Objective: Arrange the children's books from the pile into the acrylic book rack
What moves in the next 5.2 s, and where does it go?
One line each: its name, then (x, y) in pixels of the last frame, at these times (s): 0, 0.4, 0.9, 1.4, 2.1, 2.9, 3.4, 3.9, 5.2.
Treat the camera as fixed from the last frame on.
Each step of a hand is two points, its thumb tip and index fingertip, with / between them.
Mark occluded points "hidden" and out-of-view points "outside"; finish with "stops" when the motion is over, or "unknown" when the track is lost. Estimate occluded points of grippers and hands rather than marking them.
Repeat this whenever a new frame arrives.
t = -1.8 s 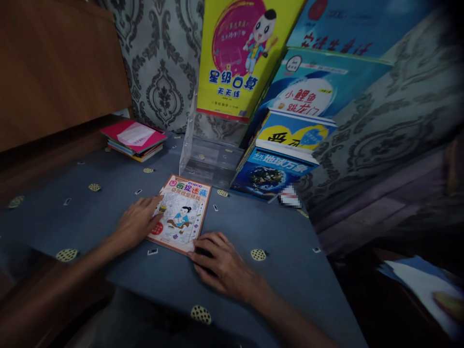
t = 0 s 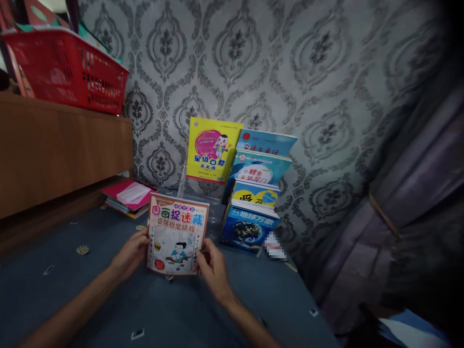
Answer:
brown-bordered picture puzzle book: (176, 236) (178, 242) (179, 240) (181, 240) (180, 240) (179, 239) (179, 238) (180, 238) (206, 144)
left hand: (154, 244)/(161, 230) (156, 251)/(164, 237) (156, 251)/(164, 239) (155, 251)/(162, 241) (154, 239)/(160, 236) (194, 151)/(191, 144) (195, 151)/(193, 148) unknown
right hand: (193, 250)/(195, 255) (194, 264)/(192, 264) (195, 262)/(190, 268) (194, 263)/(190, 264) (195, 262)/(189, 264) (196, 262)/(191, 268) (196, 263)/(192, 268) (194, 264)/(192, 269) (222, 169)/(222, 170)

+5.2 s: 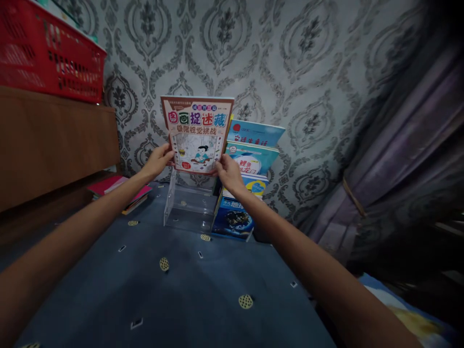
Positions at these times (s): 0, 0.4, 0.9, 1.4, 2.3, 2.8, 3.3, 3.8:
brown-bordered picture puzzle book: (196, 136) (198, 152) (196, 159) (197, 165) stops
left hand: (178, 153)/(179, 151) (178, 164)/(179, 163) (176, 166)/(178, 164) (175, 169)/(177, 164) (176, 167)/(176, 160) (177, 158)/(174, 167) stops
right hand: (213, 161)/(214, 162) (214, 167)/(211, 165) (213, 166)/(211, 164) (211, 167)/(222, 148) (198, 180)/(194, 168) (200, 182)/(195, 172) (202, 182)/(197, 173) (202, 195)/(194, 187)

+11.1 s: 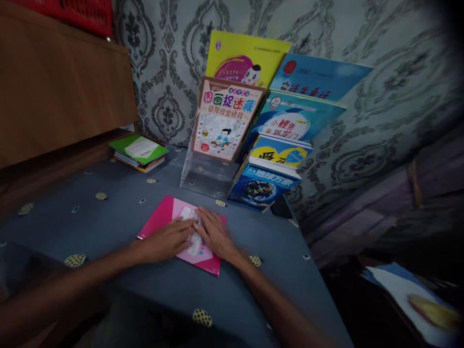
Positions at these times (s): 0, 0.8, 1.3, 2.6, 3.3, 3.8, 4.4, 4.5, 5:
pink picture puzzle book: (184, 231) (186, 231) (192, 224) (197, 241) stops
left hand: (191, 243)/(198, 231) (175, 264)/(187, 237) (181, 228)/(175, 235) (182, 215)/(174, 222) (181, 213)/(188, 209) (185, 211)/(189, 208) (194, 213)/(200, 209) (198, 216)/(205, 212) (209, 242)/(214, 228)
right hand: (195, 224)/(193, 211) (204, 222)/(204, 209) (218, 208)/(207, 223) (215, 236)/(224, 250) (175, 215)/(180, 198) (214, 218)/(211, 204) (226, 211)/(217, 205) stops

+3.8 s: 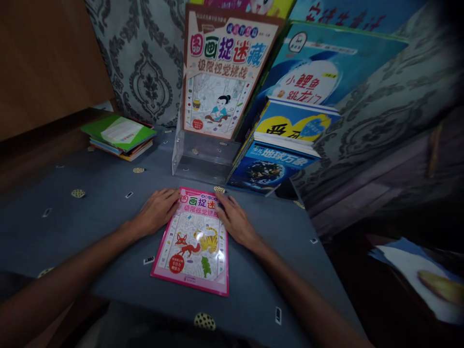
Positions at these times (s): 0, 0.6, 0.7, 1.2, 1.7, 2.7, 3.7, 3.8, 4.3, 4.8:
pink picture puzzle book: (195, 237) (194, 236) (194, 235) (194, 235) (172, 228) (166, 227) (169, 227) (169, 227) (163, 231) (164, 229)
left hand: (178, 203)/(183, 199) (189, 205)/(196, 199) (194, 208)/(202, 202) (207, 237)/(213, 220) (174, 226)/(187, 210) (185, 199)/(198, 196) (198, 229)/(208, 236) (197, 229)/(210, 236) (194, 218)/(208, 216) (189, 210)/(202, 209)
right hand: (212, 208)/(209, 193) (226, 200)/(216, 193) (226, 200)/(216, 193) (226, 202)/(217, 193) (224, 203)/(216, 197) (217, 209)/(208, 203) (214, 220)/(203, 216) (217, 230)/(201, 221) (211, 210)/(202, 204) (208, 204)/(196, 199)

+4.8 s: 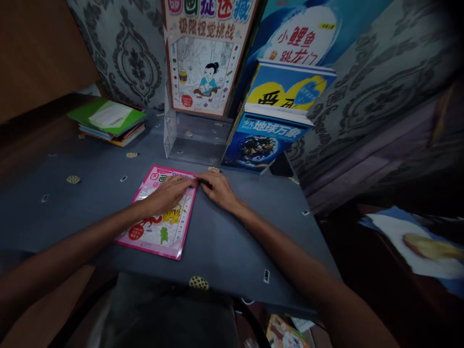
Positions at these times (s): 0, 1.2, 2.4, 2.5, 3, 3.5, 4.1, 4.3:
pink picture puzzle book: (160, 209) (161, 205) (166, 199) (166, 200) (166, 199) (166, 200) (166, 207) (171, 197)
left hand: (184, 190)/(197, 189) (176, 247)/(192, 247) (149, 245)/(161, 247) (140, 248)/(154, 248) (134, 249)/(148, 246) (140, 201)/(138, 191) (149, 193)/(152, 186) (151, 183)/(156, 174)
right hand: (203, 184)/(190, 180) (202, 190)/(188, 187) (207, 223)/(191, 216) (198, 232)/(182, 223) (182, 265)/(171, 235) (195, 222)/(187, 206) (182, 206)/(179, 189) (189, 192)/(193, 173)

